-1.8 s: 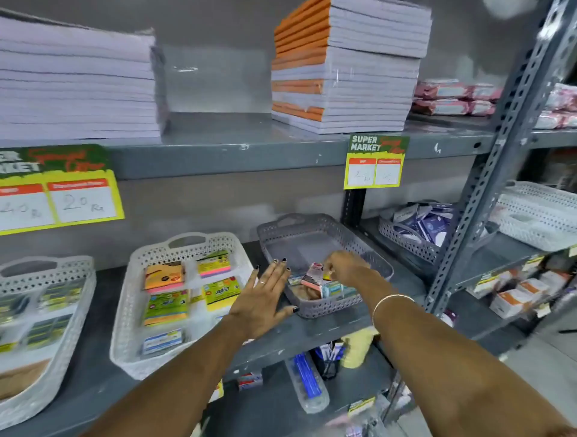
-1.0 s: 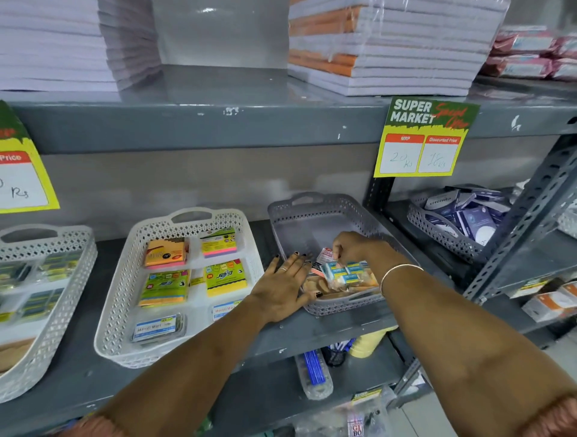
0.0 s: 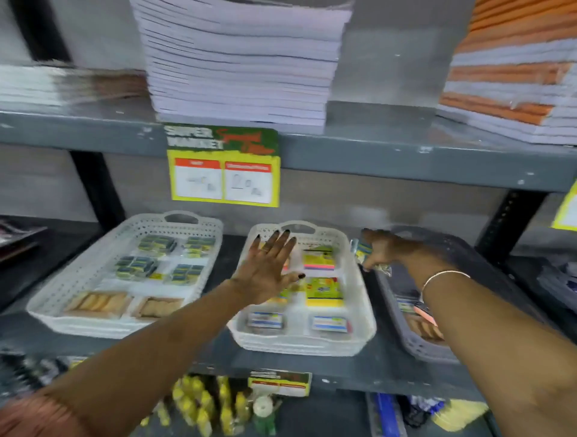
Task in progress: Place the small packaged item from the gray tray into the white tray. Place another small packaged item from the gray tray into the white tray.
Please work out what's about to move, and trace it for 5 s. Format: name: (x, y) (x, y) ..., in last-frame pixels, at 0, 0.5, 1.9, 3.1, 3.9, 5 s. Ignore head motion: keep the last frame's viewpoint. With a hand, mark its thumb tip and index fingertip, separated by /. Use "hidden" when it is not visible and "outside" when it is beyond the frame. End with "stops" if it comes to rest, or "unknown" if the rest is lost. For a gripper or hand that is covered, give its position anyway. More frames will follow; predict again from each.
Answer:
green and blue striped small pack: (363, 253) (198, 240) (198, 245) stops
pink sticky note pack with white and black label: (433, 305) (433, 305) (433, 305) (409, 275) (318, 288) (322, 289)
left hand: (304, 275)/(294, 235) (114, 305)/(137, 265) (247, 324)/(256, 288) (385, 359)/(385, 305) (275, 330)/(278, 295) (347, 344)/(341, 292)
right hand: (363, 269)/(364, 244) (187, 259)/(196, 231) (293, 242)/(303, 227) (402, 290)/(409, 264) (319, 303)/(311, 266) (364, 264)/(366, 244)

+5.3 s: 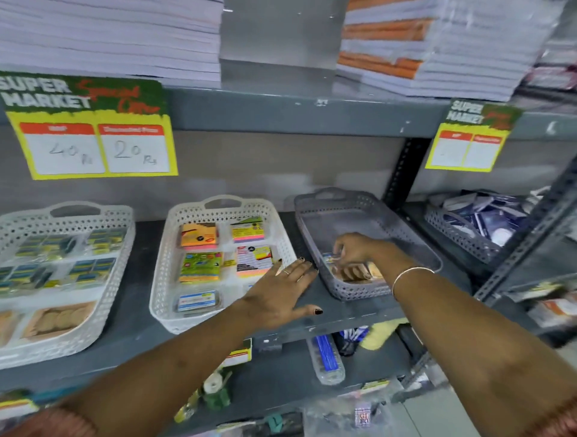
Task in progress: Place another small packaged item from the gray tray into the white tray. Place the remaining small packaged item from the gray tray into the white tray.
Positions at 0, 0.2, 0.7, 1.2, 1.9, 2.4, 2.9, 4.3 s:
brown pack of wooden pieces: (353, 271) (348, 273) (340, 270) (298, 228) (21, 297) (37, 315) (57, 315) (57, 315)
tan pack of yellowish wooden pieces: (376, 269) (376, 269) (376, 269) (376, 269) (376, 269) (376, 269) (376, 269) (359, 270)
left hand: (319, 306)/(317, 265) (320, 312)/(317, 269) (319, 315)/(315, 270) (224, 297)/(218, 247) outside/(4, 295) outside/(3, 297) (20, 319)/(55, 259) (306, 317)/(311, 273)
right hand: (341, 268)/(337, 255) (352, 274)/(345, 264) (344, 267)/(342, 272) (302, 233)/(307, 230) (29, 317)/(57, 291) (45, 331)/(52, 298) (134, 282)/(139, 229) (358, 272)/(349, 253)

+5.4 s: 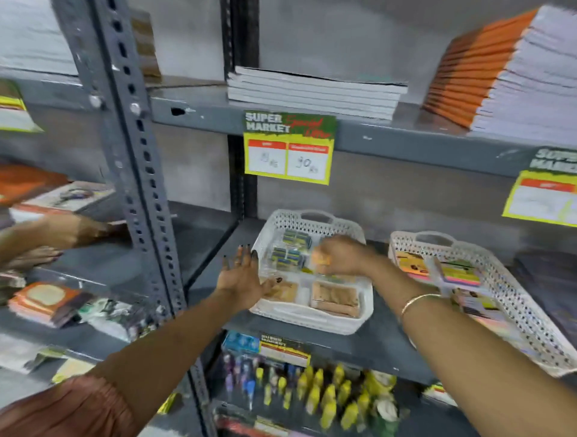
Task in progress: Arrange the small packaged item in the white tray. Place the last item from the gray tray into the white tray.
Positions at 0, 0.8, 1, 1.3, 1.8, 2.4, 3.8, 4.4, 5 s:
tan pack of yellowish wooden pieces: (320, 259) (279, 282) stops
clear pin box with blue label: outside outside outside outside outside outside (507, 302) (458, 323) (470, 327)
left hand: (274, 277)/(253, 248) (273, 276)/(256, 250) (273, 277)/(256, 251) (278, 274)/(262, 246) (489, 335)/(450, 285) outside (498, 339)/(439, 283) (484, 334)/(428, 291) (507, 340)/(450, 289)
right hand: (318, 273)/(324, 265) (290, 302)/(285, 270) (286, 302)/(286, 269) (304, 289)/(305, 252) (476, 287)/(476, 268) outside/(572, 304) (491, 317)/(481, 295) (446, 341)/(442, 320) (481, 319)/(470, 287)

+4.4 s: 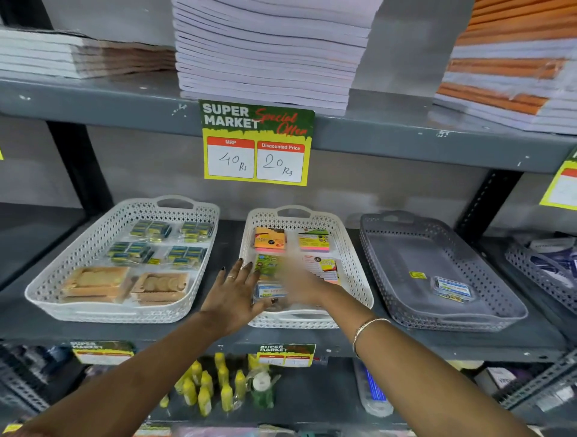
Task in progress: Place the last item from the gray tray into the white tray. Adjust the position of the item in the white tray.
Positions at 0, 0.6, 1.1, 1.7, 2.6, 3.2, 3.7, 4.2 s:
clear pin box with blue label: (453, 288) (453, 288) (443, 289) (433, 289) (340, 240) (320, 291) stops
left hand: (273, 297)/(259, 263) (286, 298)/(275, 258) (389, 321)/(385, 281) (389, 321)/(382, 283) (308, 305)/(295, 258) (288, 307)/(280, 267) (295, 297)/(281, 265) (273, 302)/(275, 280)
right hand: (274, 308)/(278, 288) (305, 281)/(303, 253) (429, 282)/(431, 272) (444, 289)/(440, 280) (346, 251)/(341, 233) (330, 300)/(321, 281) (327, 307)/(316, 281) (327, 307)/(313, 286)

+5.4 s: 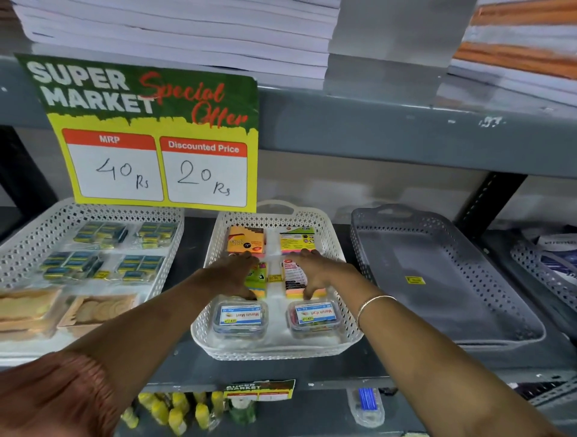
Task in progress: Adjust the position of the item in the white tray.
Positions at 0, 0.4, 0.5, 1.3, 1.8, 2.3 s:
left hand: (254, 298)/(258, 259) (229, 259)/(226, 218) (190, 244)/(189, 210) (12, 328)/(50, 285) (49, 280)/(66, 237) (66, 284)/(79, 254)
right hand: (308, 298)/(285, 252) (261, 256)/(258, 212) (226, 235)/(227, 196) (90, 325)/(93, 290) (125, 281)/(138, 245) (128, 291)/(138, 247)

